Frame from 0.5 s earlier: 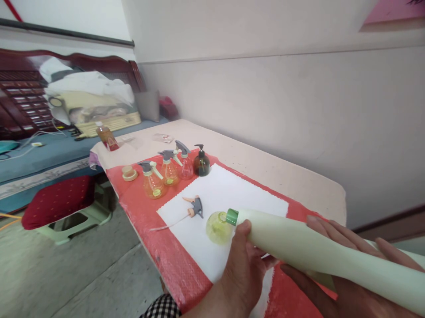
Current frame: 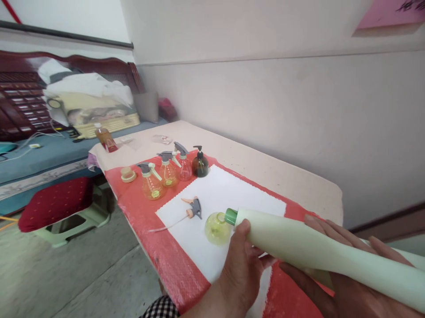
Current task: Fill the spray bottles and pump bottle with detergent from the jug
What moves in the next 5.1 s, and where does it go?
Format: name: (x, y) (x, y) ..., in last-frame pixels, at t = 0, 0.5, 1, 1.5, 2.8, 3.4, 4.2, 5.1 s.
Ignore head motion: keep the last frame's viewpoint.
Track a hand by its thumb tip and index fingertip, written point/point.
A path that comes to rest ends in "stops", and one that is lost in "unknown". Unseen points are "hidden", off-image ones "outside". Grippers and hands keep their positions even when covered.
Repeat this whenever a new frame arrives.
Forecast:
pale green detergent jug: (335, 256) (342, 247) (293, 210) stops
clear yellow spray bottle: (217, 229) (217, 229) (217, 229) (217, 229) (217, 229) (219, 230) (235, 230) (235, 230)
grey spray head with orange trigger: (194, 208) (194, 208) (196, 206) (197, 207) (225, 205) (222, 202) (216, 190) (217, 190)
left hand: (245, 222)/(267, 221) (247, 218)/(260, 211) (196, 205)/(195, 202) (198, 207)/(196, 209) (233, 221)/(228, 214) (228, 219)/(227, 212) (226, 200)/(224, 192) (227, 200)/(226, 194)

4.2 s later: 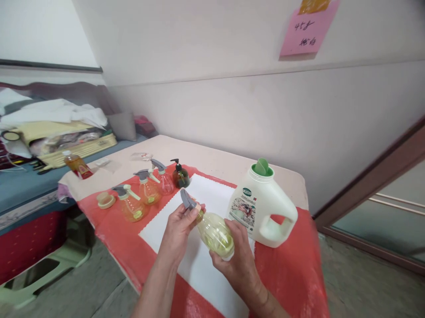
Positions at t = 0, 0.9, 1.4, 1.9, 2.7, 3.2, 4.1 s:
clear yellow spray bottle: (215, 234) (215, 235) (215, 239) (214, 239) (215, 246) (212, 241) (213, 245)
left hand: (197, 208)/(197, 201) (198, 208)/(199, 202) (197, 207)/(201, 203) (197, 205)/(199, 203) (196, 208)/(202, 208) (196, 207)/(199, 210) (192, 204)/(204, 204)
right hand: (219, 248)/(225, 220) (218, 248)/(226, 221) (229, 232)/(221, 225) (224, 245)/(222, 224) (231, 230)/(207, 235) (229, 236)/(207, 233) (226, 242)/(209, 239)

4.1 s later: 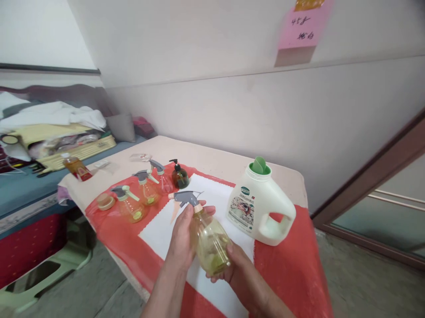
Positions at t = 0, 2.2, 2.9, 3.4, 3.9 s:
clear yellow spray bottle: (211, 245) hidden hidden (280, 188) (280, 188)
grey spray head with orange trigger: (187, 199) (286, 184) stops
ribbed clear yellow spray bottle: (131, 208) (131, 208) (131, 208) (206, 237) (217, 249)
grey spray head with pale green trigger: (121, 192) (121, 192) (121, 192) (189, 192) (194, 200)
left hand: (190, 204)/(202, 203) (196, 201)/(200, 202) (141, 197)/(140, 194) (171, 207)/(172, 216) (196, 207)/(205, 208)

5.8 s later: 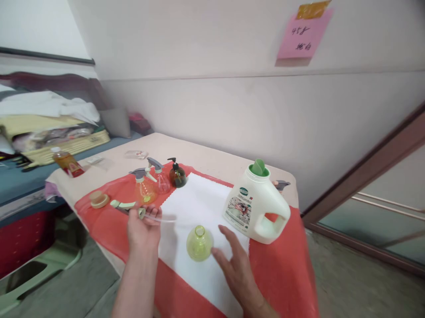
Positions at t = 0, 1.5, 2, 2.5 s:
pale green detergent jug: (254, 204) hidden (296, 265) hidden

